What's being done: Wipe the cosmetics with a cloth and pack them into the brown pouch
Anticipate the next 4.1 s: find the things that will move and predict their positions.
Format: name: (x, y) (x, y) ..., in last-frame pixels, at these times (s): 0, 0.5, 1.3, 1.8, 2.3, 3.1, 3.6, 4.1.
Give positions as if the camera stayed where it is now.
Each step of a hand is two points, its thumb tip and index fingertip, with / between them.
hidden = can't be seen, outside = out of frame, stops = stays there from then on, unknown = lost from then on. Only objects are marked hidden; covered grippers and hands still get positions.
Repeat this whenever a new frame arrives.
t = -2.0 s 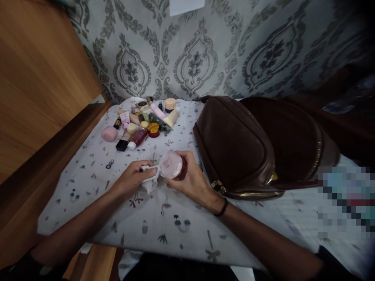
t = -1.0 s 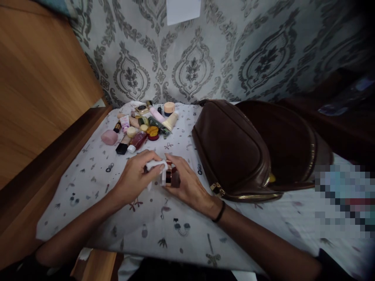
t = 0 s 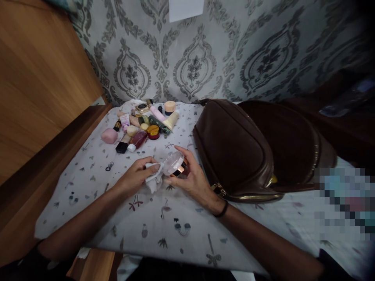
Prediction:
round pink jar with rose-gold band: (175, 165) (177, 163) (169, 170) (170, 175) (169, 170) (172, 159) (180, 163) (172, 177)
white wiping cloth: (154, 177) (160, 171) (148, 171) (154, 171) (162, 170) (166, 173) (162, 175) (152, 165)
left hand: (164, 165)/(159, 169) (164, 171)/(162, 171) (154, 162)/(156, 164) (159, 165)/(165, 163) (163, 172)/(170, 167) (165, 176)/(172, 172) (162, 175)/(170, 174) (156, 165)/(161, 161)
right hand: (162, 178)/(173, 147) (172, 166)/(177, 151) (164, 187)/(167, 155) (163, 187)/(162, 160) (164, 184)/(165, 159) (177, 162)/(172, 152) (189, 153)/(179, 159) (178, 163)/(169, 171)

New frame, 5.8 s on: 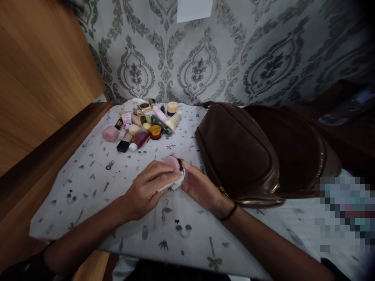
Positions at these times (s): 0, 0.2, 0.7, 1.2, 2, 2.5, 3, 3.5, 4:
round pink jar with rose-gold band: (175, 169) (175, 174) (174, 172) (174, 165) (175, 162) (172, 171) (169, 175) (175, 164) (170, 173)
white wiping cloth: (172, 183) (168, 177) (155, 170) (154, 179) (156, 178) (156, 173) (156, 174) (158, 176) (152, 170)
left hand: (170, 182)/(187, 176) (166, 175)/(180, 168) (160, 165)/(165, 162) (165, 167)/(164, 169) (166, 174)/(165, 174) (161, 170)/(163, 167) (162, 170)/(165, 167) (164, 174)/(167, 173) (159, 167)/(161, 165)
right hand: (181, 161)/(170, 161) (179, 165)/(166, 163) (184, 164)/(170, 159) (182, 167)/(176, 150) (173, 173)/(177, 147) (179, 169)/(169, 158) (173, 175)/(166, 159) (181, 166)/(174, 152) (178, 167)/(167, 163)

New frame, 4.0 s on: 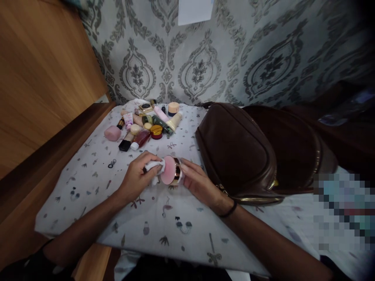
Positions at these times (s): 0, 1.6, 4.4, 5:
round pink jar with rose-gold band: (171, 171) (187, 170) (221, 129) (221, 129)
right hand: (179, 164)/(168, 161) (299, 173)/(252, 156) (228, 139)/(229, 135) (235, 141)/(236, 138)

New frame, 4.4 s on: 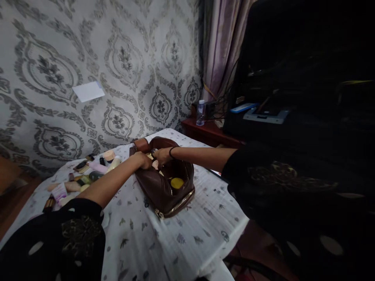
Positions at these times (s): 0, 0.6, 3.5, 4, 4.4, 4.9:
round pink jar with rose-gold band: (155, 155) (154, 154) (166, 153) (166, 153) hidden hidden
square gold compact with black center: (81, 166) (81, 166) (84, 165) (72, 160) (81, 163) (109, 203)

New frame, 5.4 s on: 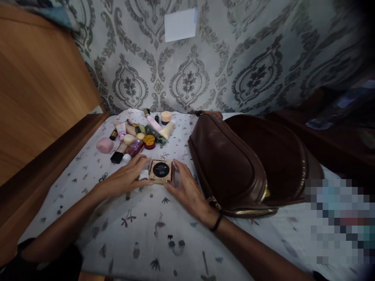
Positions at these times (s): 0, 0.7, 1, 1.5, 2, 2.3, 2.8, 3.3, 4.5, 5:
white wiping cloth: (144, 173) (151, 158) (150, 160) (150, 166) (145, 170) (144, 174) (145, 165) (155, 154) (168, 162) (177, 163)
left hand: (154, 181)/(154, 164) (149, 160)/(155, 158) (149, 162)/(156, 159) (143, 169)/(154, 168) (142, 173)/(148, 171) (143, 179)/(145, 176) (147, 170)/(148, 164) (157, 160)/(157, 156) (169, 165)/(175, 157) (178, 169)/(185, 156)
right hand: (167, 183)/(170, 160) (166, 183)/(164, 164) (166, 183)/(163, 165) (166, 183)/(163, 165) (165, 183)/(163, 165) (165, 183)/(163, 166) (165, 183)/(163, 166) (165, 183)/(172, 156) (174, 172)/(168, 172) (175, 173)/(171, 171)

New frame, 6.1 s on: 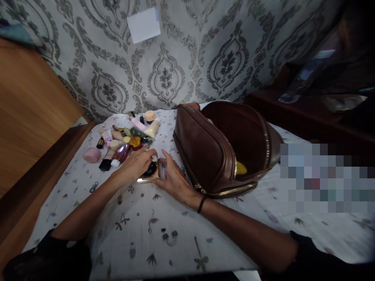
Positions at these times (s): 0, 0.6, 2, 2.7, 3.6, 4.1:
white wiping cloth: (154, 158) (152, 157) (157, 174) (133, 177) (143, 181) (133, 180)
left hand: (149, 157)/(157, 158) (149, 158)/(155, 156) (149, 176)/(158, 182) (131, 178)/(143, 177) (138, 182)/(150, 181) (131, 180)/(143, 177)
right hand: (154, 180)/(160, 149) (155, 180)/(159, 151) (153, 181)/(156, 151) (155, 182)/(154, 155) stops

